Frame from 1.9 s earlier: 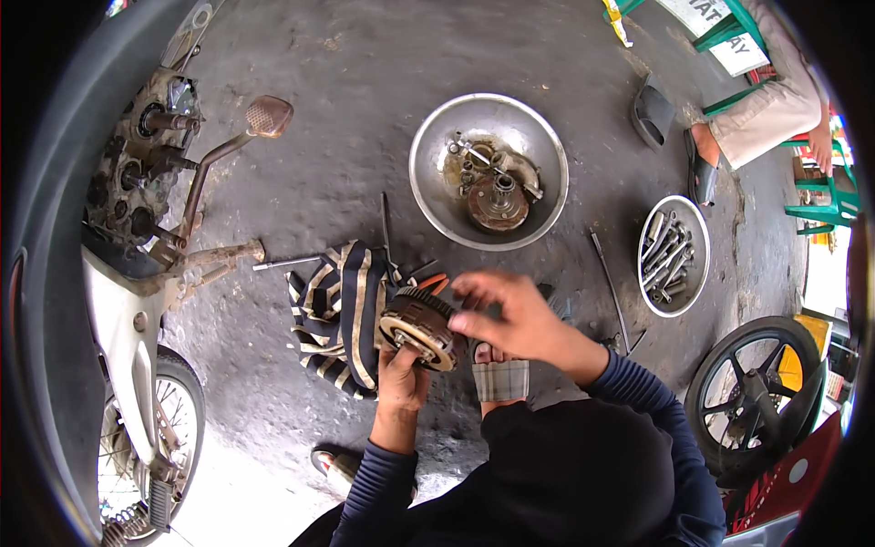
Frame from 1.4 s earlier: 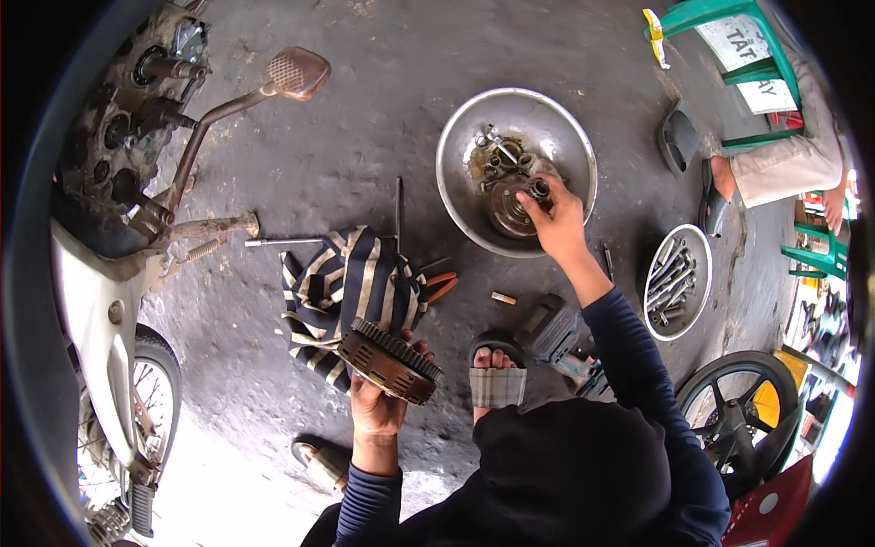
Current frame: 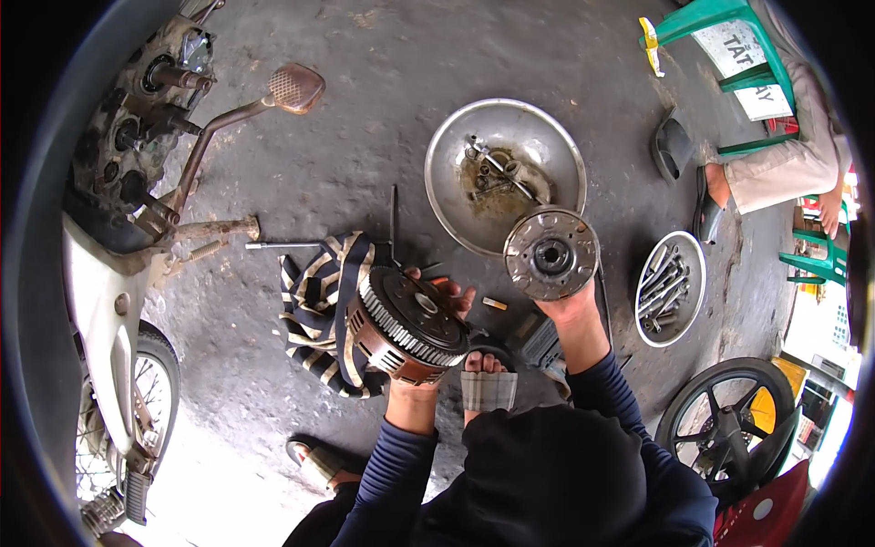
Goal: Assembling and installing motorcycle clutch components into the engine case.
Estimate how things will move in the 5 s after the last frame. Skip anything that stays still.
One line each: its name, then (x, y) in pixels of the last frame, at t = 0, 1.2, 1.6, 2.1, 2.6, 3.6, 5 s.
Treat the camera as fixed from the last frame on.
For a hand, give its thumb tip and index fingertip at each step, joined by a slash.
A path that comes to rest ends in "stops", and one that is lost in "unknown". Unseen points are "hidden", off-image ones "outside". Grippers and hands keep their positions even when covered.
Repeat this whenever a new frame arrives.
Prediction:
clutch assembly with gear and brass-colored ring: (407, 323) (441, 345) (530, 303) (565, 345) (566, 349) (565, 346) hidden
steel clutch drum with geared shaft: (551, 253) (567, 369) (593, 359) (630, 381) (630, 374) (616, 358) (511, 350)
navy and white striped rag: (331, 312) (331, 312) (331, 312) (331, 312) (331, 312) (331, 312) (348, 322)
left hand: (381, 306)/(416, 272) (420, 332)/(451, 299) (499, 300)/(504, 275) (552, 341)/(540, 298) (553, 346)/(539, 304) (538, 302)/(518, 286) (333, 370)/(347, 373)
right hand: (574, 236)/(548, 224) (561, 379)/(569, 357) (591, 366)/(600, 348) (628, 384)/(634, 370) (627, 378)/(633, 363) (615, 363)/(617, 343) (521, 363)/(512, 320)

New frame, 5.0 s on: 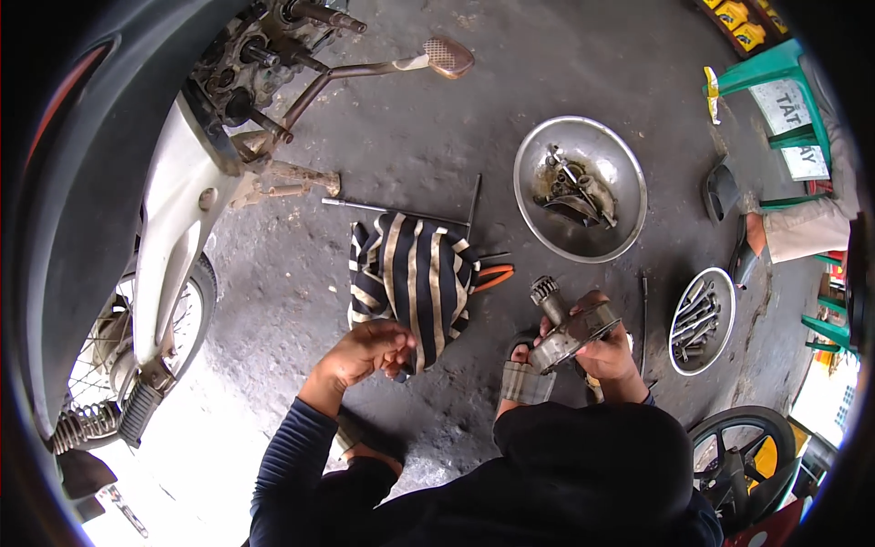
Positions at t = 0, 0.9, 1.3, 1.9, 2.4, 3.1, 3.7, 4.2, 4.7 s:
steel clutch drum with geared shaft: (571, 332) (565, 358) (506, 357) (519, 328) (446, 333) (460, 312) (469, 301) (492, 317) (495, 358)
navy and white striped rag: (410, 290) (421, 310) (439, 272) (450, 299) (426, 273) (425, 263) (425, 262) (431, 269) (420, 295)
left hand: (390, 331)/(402, 337) (420, 372)/(435, 342) (471, 308)/(480, 320) (492, 341)/(481, 276) (395, 298)/(438, 285) (421, 282)/(440, 282) (421, 264)/(446, 277) (473, 313)/(479, 284) (370, 297)/(382, 291)
right hand: (577, 347)/(573, 308) (584, 371)/(572, 332) (515, 375)/(501, 331) (513, 353)/(509, 310) (489, 313)/(471, 293) (473, 312)/(466, 284) (479, 305)/(480, 275) (486, 339)/(476, 319) (501, 372)/(497, 341)

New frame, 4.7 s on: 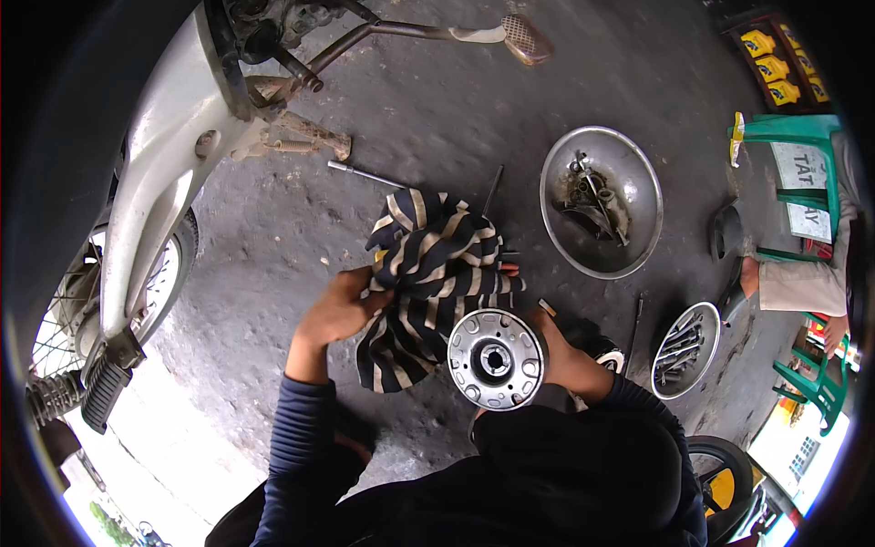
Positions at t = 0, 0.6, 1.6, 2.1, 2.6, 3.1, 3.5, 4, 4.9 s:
steel clutch drum with geared shaft: (495, 360) (444, 319) (240, 415) (230, 405) (225, 424) (231, 412) (251, 410) (259, 426) (234, 420)
navy and white striped rag: (431, 284) (417, 251) (190, 368) (250, 339) (301, 279) (189, 391) (195, 394) (207, 388) (194, 384)
left hand: (376, 278)/(387, 272) (399, 378)/(445, 283) (216, 407)/(237, 389) (220, 422)/(222, 377) (211, 444)/(217, 389) (231, 421)/(225, 374) (260, 416)/(231, 385) (253, 425)/(239, 391) (237, 430)/(219, 393)
right hand: (499, 374)/(499, 342) (491, 363)/(486, 327) (227, 417)/(217, 412) (230, 308)/(236, 301) (362, 319)/(362, 296) (216, 417)/(209, 407) (236, 427)/(234, 421) (263, 426)/(260, 423) (240, 414)/(232, 403)

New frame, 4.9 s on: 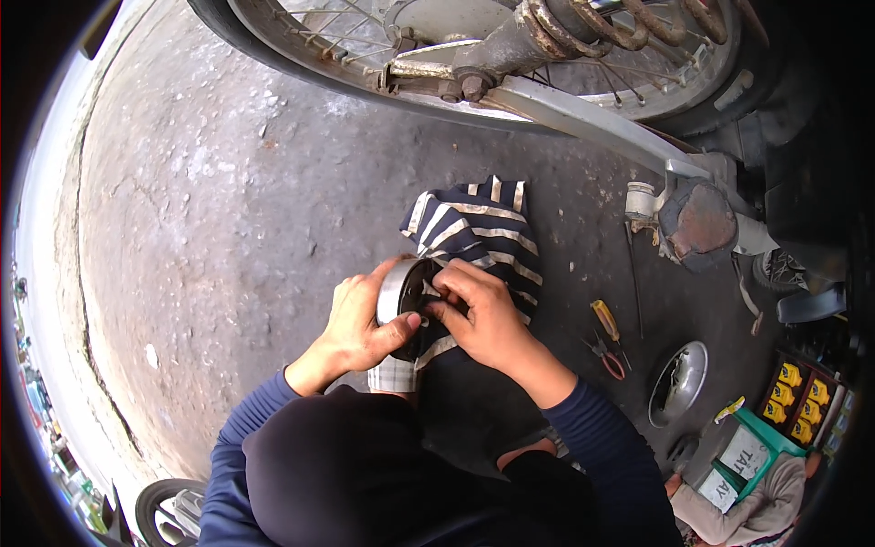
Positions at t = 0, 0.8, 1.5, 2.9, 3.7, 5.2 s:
clutch assembly with gear and brass-colored ring: hidden hidden hidden (621, 461) (621, 461) (614, 400)
steel clutch drum with geared shaft: (412, 306) (404, 281) (412, 301) (657, 424) (672, 452) (674, 434)
navy and white striped rag: (476, 246) (488, 263) (483, 244) (688, 377) (511, 299) (524, 289)
left hand: (415, 323)/(410, 258) (396, 300)/(401, 228) (423, 310)/(424, 247) (670, 432)/(671, 398) (537, 324)/(558, 292) (596, 393)/(603, 368)
right hand: (429, 308)/(435, 290) (473, 290)/(490, 249) (421, 300)/(461, 240) (648, 430)/(630, 399) (671, 456)/(673, 450) (662, 434)/(667, 434)

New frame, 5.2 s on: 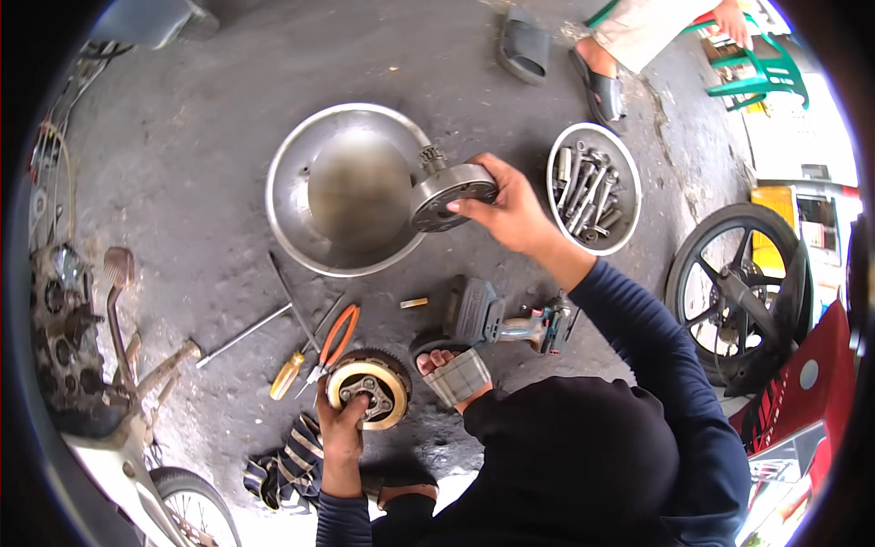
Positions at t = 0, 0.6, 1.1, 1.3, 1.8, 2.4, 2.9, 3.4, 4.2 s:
clutch assembly with gear and brass-colored ring: (369, 390) (380, 389) (397, 389) (401, 382) (362, 366) (310, 347) (282, 322) (289, 275) (270, 301)
steel clutch drum with geared shaft: (453, 196) (613, 196) (614, 192) (630, 196) (632, 196) (620, 200) stops
curved dark metal guard plate: (364, 212) (364, 212) (364, 212) (364, 212) (364, 212) (356, 211) (356, 204) (359, 238) (337, 281)
left hand: (370, 396)/(347, 364) (378, 398)/(354, 366) (398, 396)/(368, 371) (403, 389)/(374, 364) (368, 371)/(341, 346) (316, 344)/(296, 327) (286, 317)/(270, 297) (293, 274)/(276, 282) (279, 296)/(259, 297)
right hand: (461, 207)/(468, 181) (613, 195)/(621, 182) (618, 196)/(630, 178) (627, 203)/(641, 180) (655, 195)/(660, 161) (402, 199)/(402, 188) (390, 185)/(391, 177) (378, 243)/(379, 221) (366, 269)/(365, 244)

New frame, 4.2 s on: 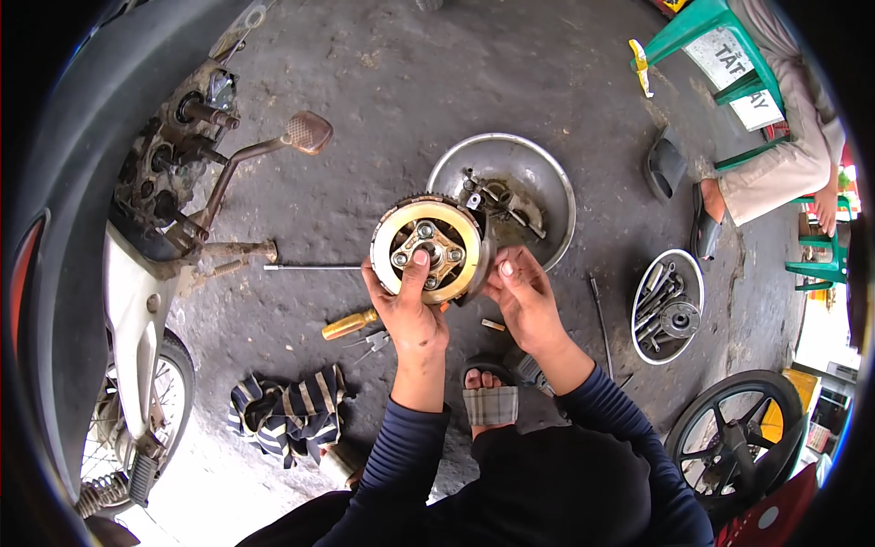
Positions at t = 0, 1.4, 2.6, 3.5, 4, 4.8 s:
clutch assembly with gear and brass-colored ring: (427, 250) (416, 284) (366, 392) (284, 488) (278, 469) (280, 464)
navy and white striped rag: (288, 413) (288, 413) (288, 413) (272, 417) (270, 416) (261, 415)
curved dark metal guard plate: (480, 267) (402, 321) (331, 412) hidden hidden hidden
left hand: (422, 252)/(391, 243) (405, 291)/(402, 279) (353, 403)/(350, 372) (275, 497)/(277, 474) (271, 479)/(270, 455) (273, 474)/(270, 451)
right hand: (496, 271)/(499, 254) (435, 318)/(436, 284) (489, 286)/(480, 271) (298, 406)/(292, 398) (301, 398)/(290, 390) (288, 378)/(279, 365)

